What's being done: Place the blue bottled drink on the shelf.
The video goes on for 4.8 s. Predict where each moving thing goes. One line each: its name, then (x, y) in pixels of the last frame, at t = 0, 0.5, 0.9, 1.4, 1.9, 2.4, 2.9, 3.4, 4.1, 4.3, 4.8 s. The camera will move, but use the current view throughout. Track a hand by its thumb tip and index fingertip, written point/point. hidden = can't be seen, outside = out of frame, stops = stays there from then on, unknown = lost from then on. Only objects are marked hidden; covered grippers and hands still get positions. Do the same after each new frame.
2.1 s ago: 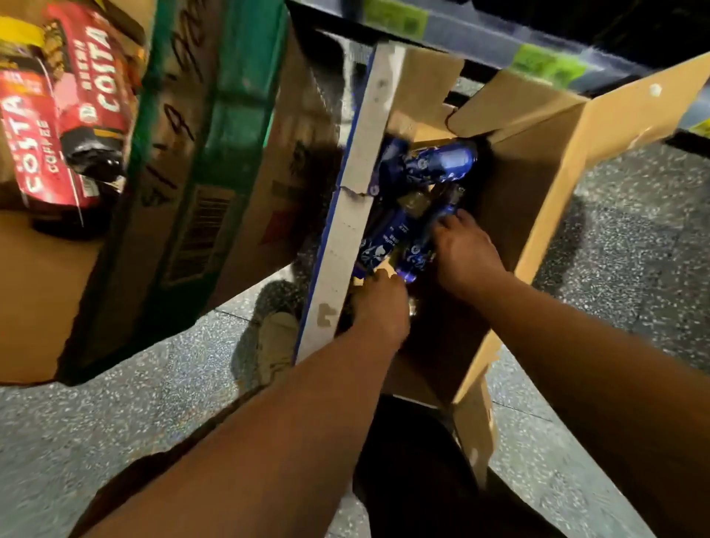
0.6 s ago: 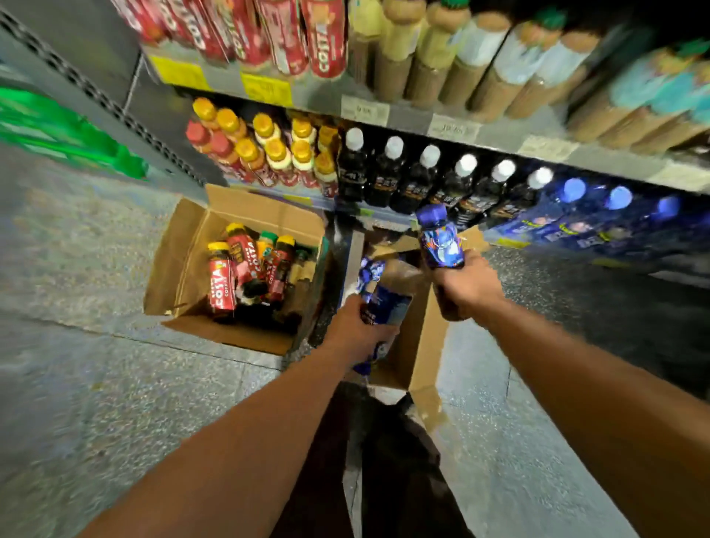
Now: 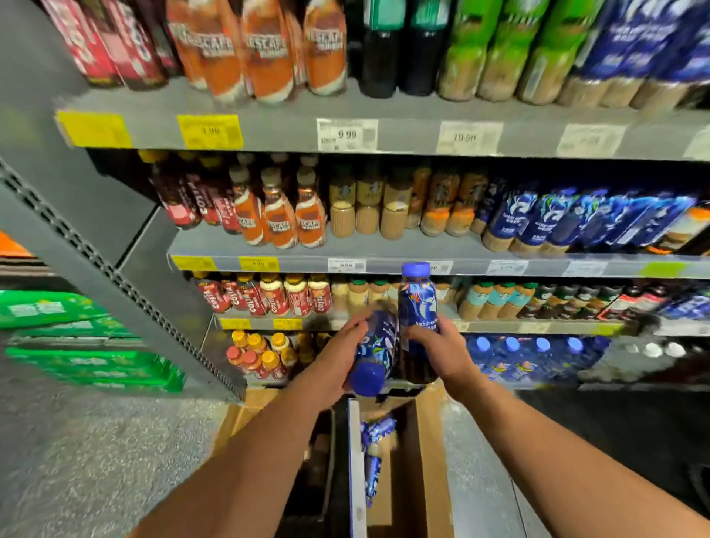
blue-label latte bottle: (375, 348) (381, 313) (411, 297) (551, 350) (603, 355) (562, 254) (550, 153) (677, 69) outside outside outside
blue-label black coffee bottle: (417, 322) (452, 289) (493, 277) (619, 310) (671, 368) (671, 249) (690, 127) outside outside outside outside
left hand: (366, 323)/(376, 315) (390, 283)/(399, 283) (379, 278)/(418, 283) (532, 370)/(567, 358) (625, 346)/(592, 317) (608, 212)/(544, 217) (581, 117)/(558, 131) outside/(673, 57) outside outside outside
right hand: (400, 333)/(403, 324) (431, 295)/(424, 283) (474, 279)/(456, 280) (604, 308)/(560, 312) (654, 379)/(600, 362) (625, 278)/(613, 258) (644, 142)/(652, 133) outside outside outside outside

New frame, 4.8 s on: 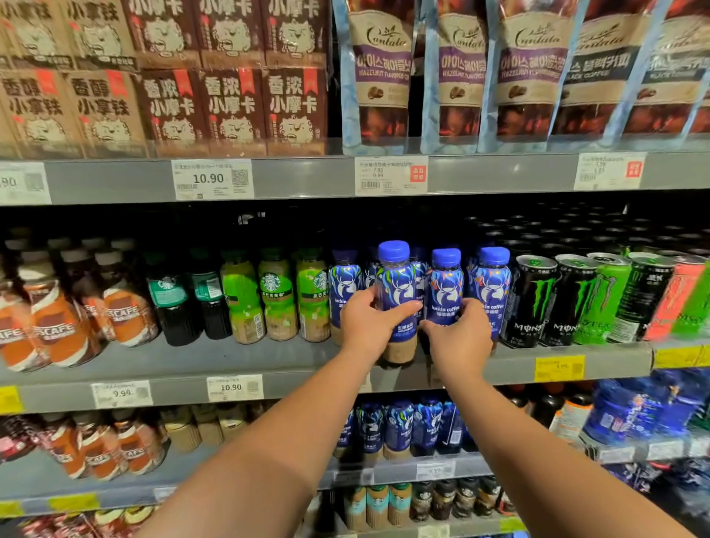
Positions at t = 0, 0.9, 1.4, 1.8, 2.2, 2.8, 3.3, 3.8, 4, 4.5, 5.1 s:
blue-label latte bottle: (397, 302) (400, 298) (411, 302) stops
left hand: (417, 304)/(397, 292) (418, 309)/(390, 285) (425, 326)/(397, 304) (408, 334)/(386, 317) (306, 419)/(306, 411) outside outside outside outside outside outside
right hand: (422, 319)/(453, 307) (431, 332)/(459, 312) (431, 331)/(461, 311) (438, 337)/(455, 328) (352, 426)/(365, 416) outside outside outside outside outside outside

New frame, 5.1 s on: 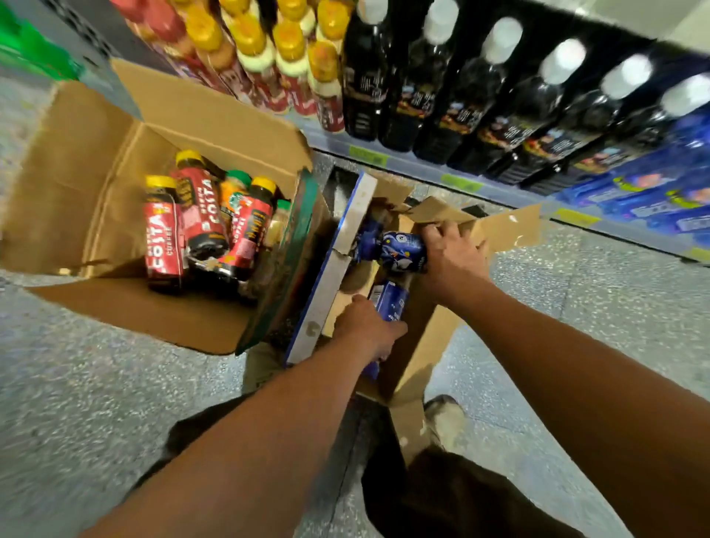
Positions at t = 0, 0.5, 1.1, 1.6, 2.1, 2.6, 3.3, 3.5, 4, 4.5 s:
blue-label black coffee bottle: (404, 251) outside hidden hidden hidden hidden hidden hidden hidden hidden
left hand: (405, 323)/(368, 307) (615, 278)/(610, 179) unknown
right hand: (419, 276)/(427, 231) (679, 205)/outside unknown

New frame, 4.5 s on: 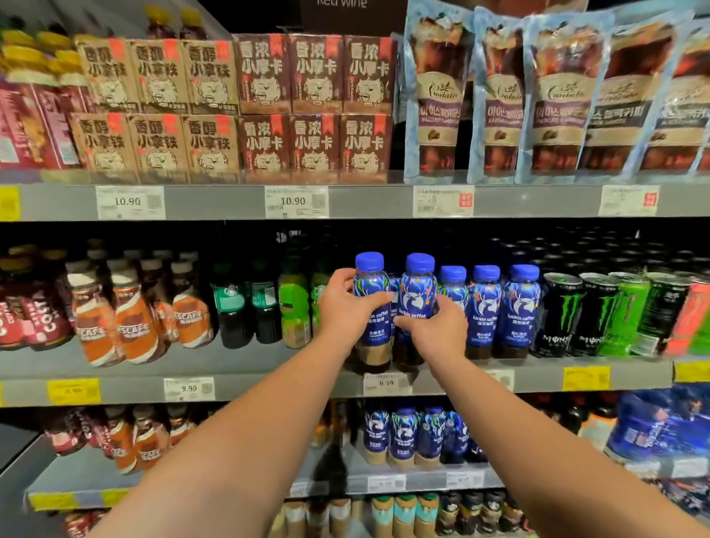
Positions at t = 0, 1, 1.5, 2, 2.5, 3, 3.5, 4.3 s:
blue-label latte bottle: (451, 300) (451, 300) (451, 300) (451, 300) (448, 313) (418, 312) stops
blue-label black coffee bottle: (415, 312) (410, 308) (415, 307) (451, 312) (494, 333) (485, 327) (473, 312) (449, 307)
left hand: (392, 295)/(363, 275) (397, 307)/(374, 284) (387, 323)/(370, 298) (392, 295)/(383, 290) (465, 335)/(425, 312) (424, 336)/(404, 319) (398, 330)/(387, 318) (388, 333)/(359, 316)
right hand: (394, 318)/(414, 306) (400, 312)/(426, 300) (403, 313)/(437, 298) (440, 316)/(471, 304) (476, 336)/(498, 325) (469, 332)/(493, 318) (456, 317)/(477, 308) (436, 311)/(460, 301)

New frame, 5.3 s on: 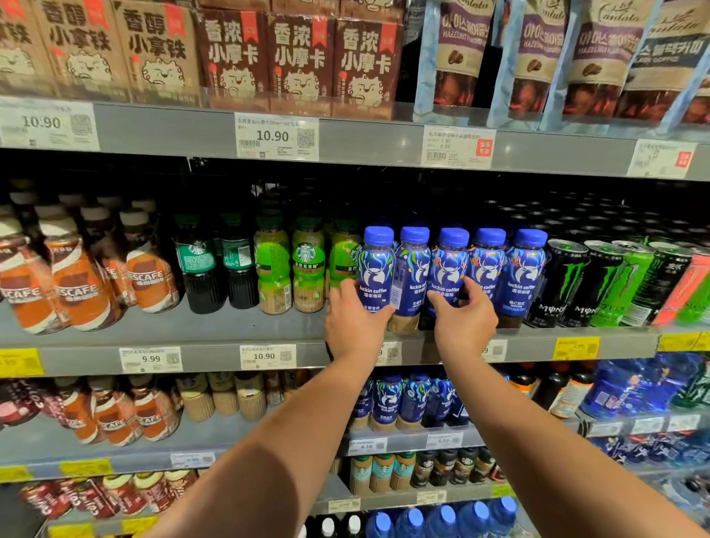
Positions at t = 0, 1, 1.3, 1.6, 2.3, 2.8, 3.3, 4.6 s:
blue-label latte bottle: hidden hidden hidden outside outside outside outside (251, 512)
left hand: (394, 302)/(357, 284) (371, 320)/(365, 308) (340, 389)/(339, 384) (274, 518)/(265, 512) outside outside outside (255, 502)/(237, 482)
right hand: (433, 287)/(463, 278) (425, 322)/(426, 324) (375, 396)/(379, 394) (309, 512)/(321, 511) outside outside outside outside/(262, 515)

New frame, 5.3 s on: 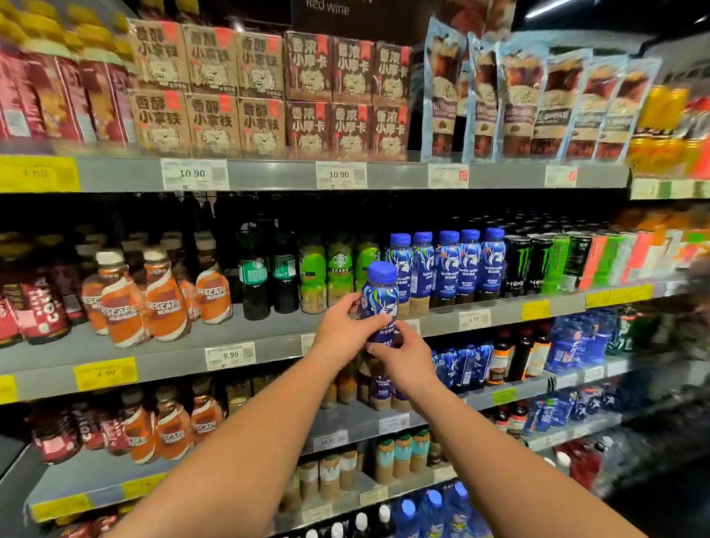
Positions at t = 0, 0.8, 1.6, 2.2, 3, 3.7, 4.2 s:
blue-label latte bottle: (380, 311) (378, 266) (378, 273) (384, 272) stops
left hand: (389, 316)/(373, 296) (387, 267)/(375, 258) (383, 279)/(374, 267) (393, 277)/(379, 266) (397, 276)/(375, 273) (356, 341)/(355, 342) (288, 467)/(280, 461)
right hand: (366, 346)/(375, 327) (381, 299)/(379, 283) (392, 299)/(386, 290) (399, 293)/(391, 291) (404, 293)/(393, 291) (379, 342)/(381, 351) (321, 461)/(330, 453)

